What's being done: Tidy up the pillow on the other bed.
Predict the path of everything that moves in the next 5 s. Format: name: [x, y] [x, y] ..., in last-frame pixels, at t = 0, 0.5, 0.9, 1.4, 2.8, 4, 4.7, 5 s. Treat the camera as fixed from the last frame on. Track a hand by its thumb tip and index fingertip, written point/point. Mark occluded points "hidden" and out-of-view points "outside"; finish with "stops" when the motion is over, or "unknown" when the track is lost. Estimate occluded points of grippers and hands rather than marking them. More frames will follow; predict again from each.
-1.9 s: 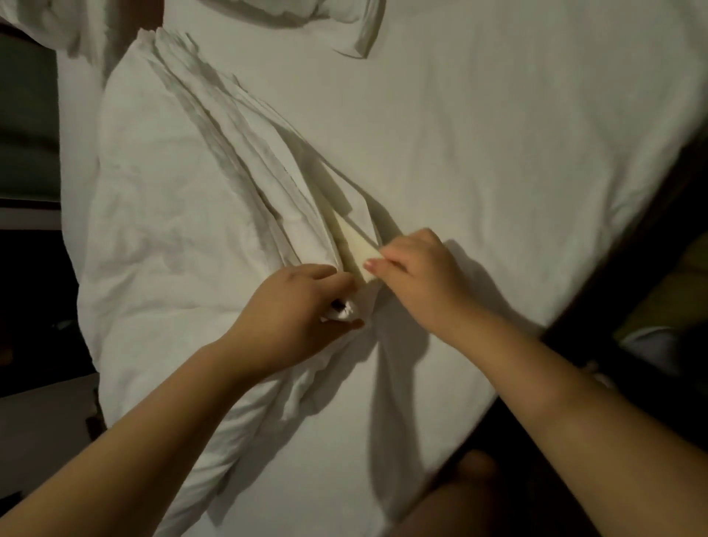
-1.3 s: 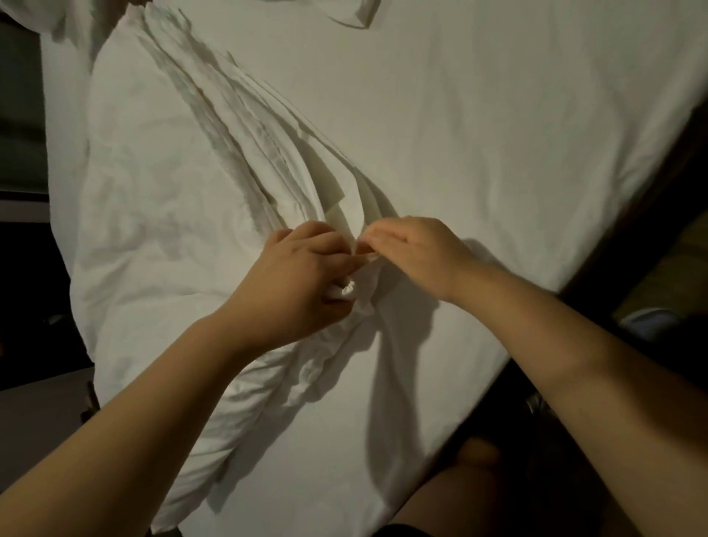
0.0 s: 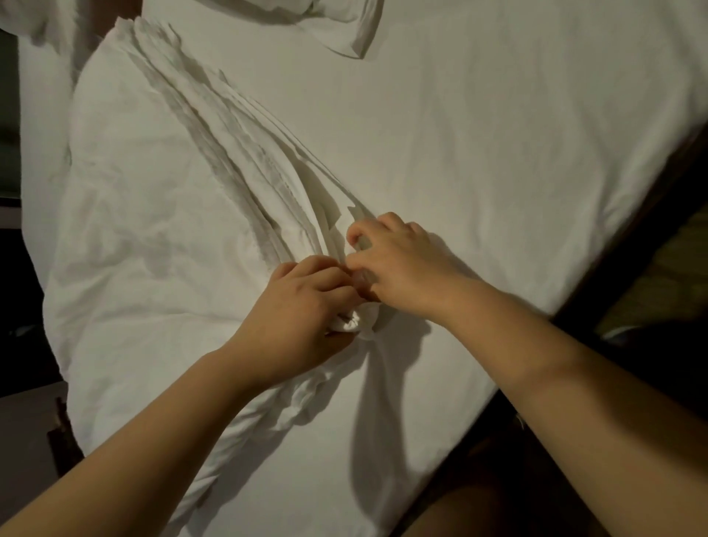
white duvet: [166, 260] [165, 261] [166, 259] [162, 248] [191, 306] [196, 260] [220, 266] [220, 266]
left hand: [355, 329]/[361, 306] [358, 325]/[354, 310] [359, 325]/[372, 295] [375, 331]/[381, 301] [362, 290]/[379, 257] [280, 295]/[274, 241] [234, 501]/[196, 466] [189, 529]/[153, 504]
right hand: [353, 277]/[342, 270] [384, 231]/[392, 238] [353, 251]/[376, 270] [375, 294]/[396, 313] [383, 308]/[389, 285] [417, 290]/[446, 320] [298, 470]/[256, 429] [251, 508]/[222, 471]

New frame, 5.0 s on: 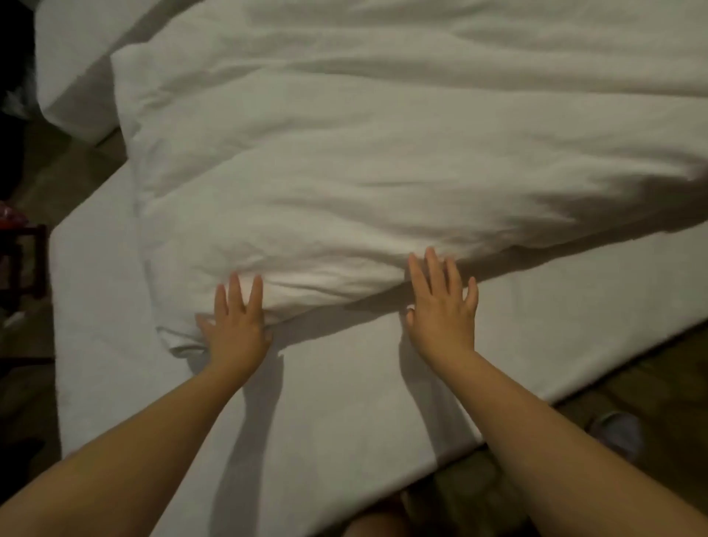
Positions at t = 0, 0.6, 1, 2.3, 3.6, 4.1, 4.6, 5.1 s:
white duvet: [387, 122] [371, 176] [366, 128] [334, 195] [364, 153] stops
left hand: [275, 327]/[255, 275] [211, 326]/[165, 312] [138, 335]/[152, 326] [216, 508]/[226, 448] [98, 535]/[132, 482] outside outside outside
right hand: [414, 315]/[414, 256] [266, 346]/[309, 313] [229, 359]/[275, 307] [182, 535]/[196, 525] outside outside outside outside

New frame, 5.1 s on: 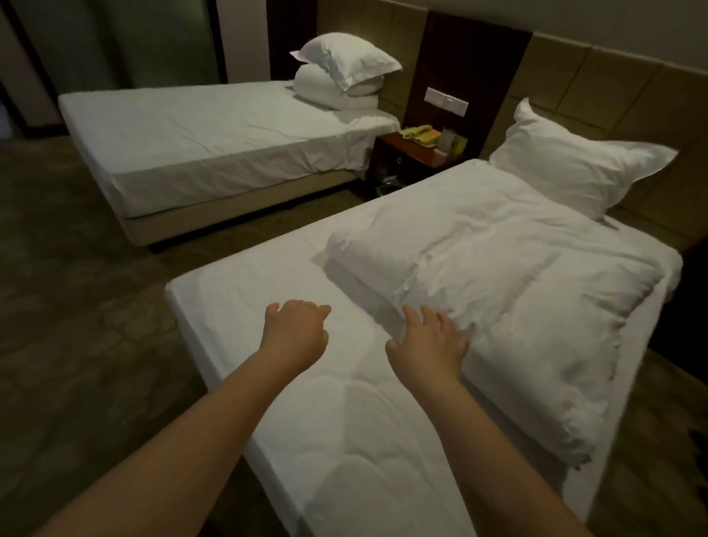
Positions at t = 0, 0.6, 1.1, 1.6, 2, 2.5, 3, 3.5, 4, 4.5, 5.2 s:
white duvet: [503, 260] [503, 260] [503, 260] [503, 260] [503, 260] [496, 267] [487, 277] [489, 282] [472, 268] [486, 310] [486, 310]
left hand: [318, 317]/[328, 295] [269, 224]/[282, 216] [211, 184]/[220, 186] [271, 152]/[279, 155] [315, 157]/[328, 160] [350, 206]/[358, 213] [361, 223]/[360, 234] [356, 228]/[356, 238] [334, 215]/[337, 227] [380, 171]/[396, 171] [429, 150]/[445, 150]
right hand: [394, 334]/[404, 299] [304, 231]/[315, 211] [240, 180]/[258, 174] [284, 167]/[301, 164] [310, 187]/[328, 193] [342, 240]/[339, 255] [316, 244]/[318, 254] [323, 241]/[322, 249] [298, 227]/[301, 236] [379, 171]/[400, 166] [434, 152]/[451, 150]

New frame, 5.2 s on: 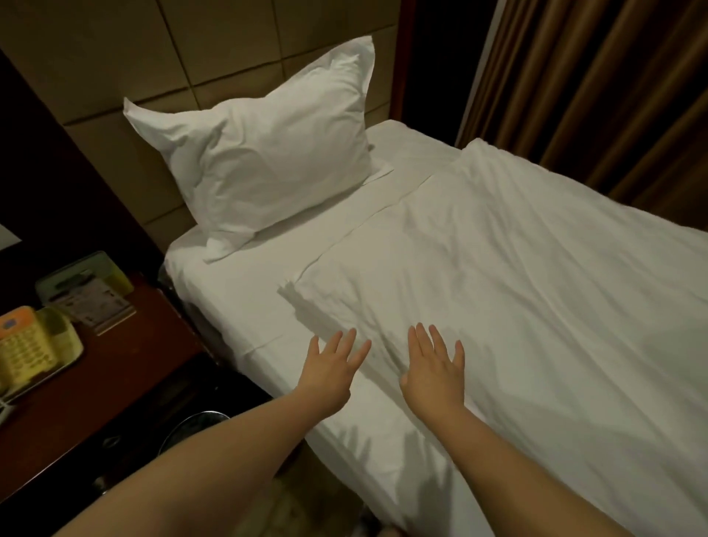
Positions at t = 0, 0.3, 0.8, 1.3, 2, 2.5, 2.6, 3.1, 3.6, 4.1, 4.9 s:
white duvet: [542, 321] [542, 321] [460, 244] [441, 240] [520, 304] [494, 318] [495, 320] [495, 319] [518, 392] outside outside
left hand: [339, 374]/[366, 331] [326, 322]/[343, 287] [331, 266]/[320, 250] [318, 270]/[311, 267] [382, 377]/[422, 350] [412, 363]/[430, 361] [406, 361]/[424, 353] [392, 335]/[397, 331] [344, 402]/[360, 396] outside outside
right hand: [411, 364]/[416, 318] [365, 305]/[372, 268] [339, 274]/[350, 250] [322, 284]/[332, 277] [407, 379]/[428, 357] [496, 459]/[493, 421] [509, 464]/[507, 429] [549, 468]/[545, 464] outside outside outside

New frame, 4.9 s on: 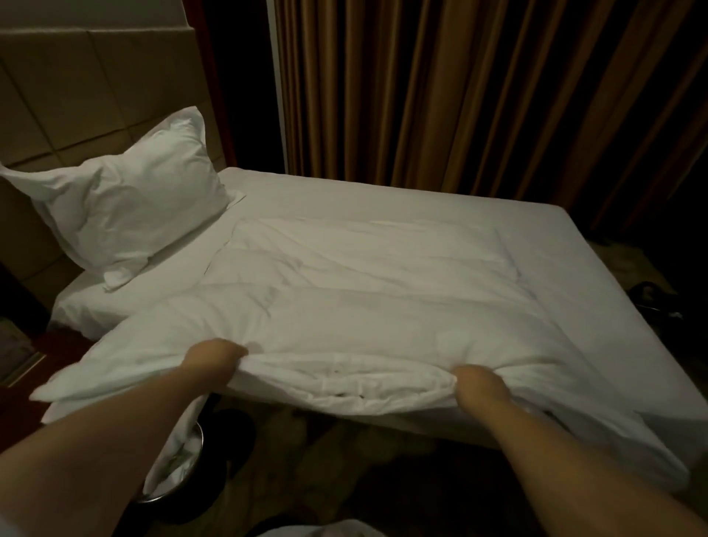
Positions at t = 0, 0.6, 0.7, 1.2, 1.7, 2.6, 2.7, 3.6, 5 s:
white duvet: [360, 304] [362, 265] [360, 250] [362, 216] [363, 241] [352, 261] [352, 261] [354, 263] [363, 272]
left hand: [236, 356]/[249, 345] [257, 215]/[269, 215] [263, 200]/[273, 201] [304, 176]/[307, 182] [318, 216]/[319, 217] [321, 231]/[323, 231] [321, 230]/[323, 231] [319, 223]/[321, 225] [259, 202]/[250, 183]
right hand: [457, 373]/[456, 376] [461, 233]/[450, 239] [452, 217]/[442, 224] [422, 184]/[419, 190] [404, 225]/[403, 226] [400, 239]/[401, 243] [400, 241]/[401, 243] [399, 228]/[401, 233] [309, 190]/[313, 179]

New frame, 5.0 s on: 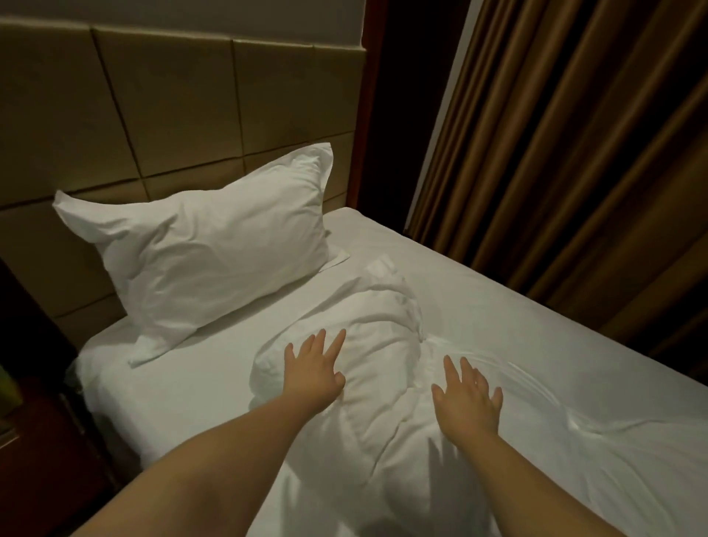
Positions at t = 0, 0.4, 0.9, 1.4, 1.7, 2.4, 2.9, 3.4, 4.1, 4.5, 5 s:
white duvet: [465, 454] [465, 454] [471, 455] [446, 467] [444, 470] [470, 470] [472, 476] [472, 475] [465, 471] [472, 484] [473, 486]
left hand: [340, 366]/[341, 324] [327, 317]/[314, 293] [327, 291]/[317, 301] [315, 307]/[324, 310] [289, 319]/[288, 326] [280, 356]/[278, 359] [270, 338]/[271, 347] [276, 355]/[260, 359] [288, 337]/[295, 358] [305, 348]/[296, 351] [306, 350]/[316, 359]
right hand: [434, 379]/[448, 352] [332, 314]/[362, 303] [339, 292]/[358, 281] [327, 302]/[349, 275] [336, 301]/[347, 280] [275, 326]/[281, 327] [286, 325]/[295, 338] [300, 352]/[291, 348] [300, 354]/[306, 341] [302, 352]/[303, 341] [303, 347]/[314, 342]

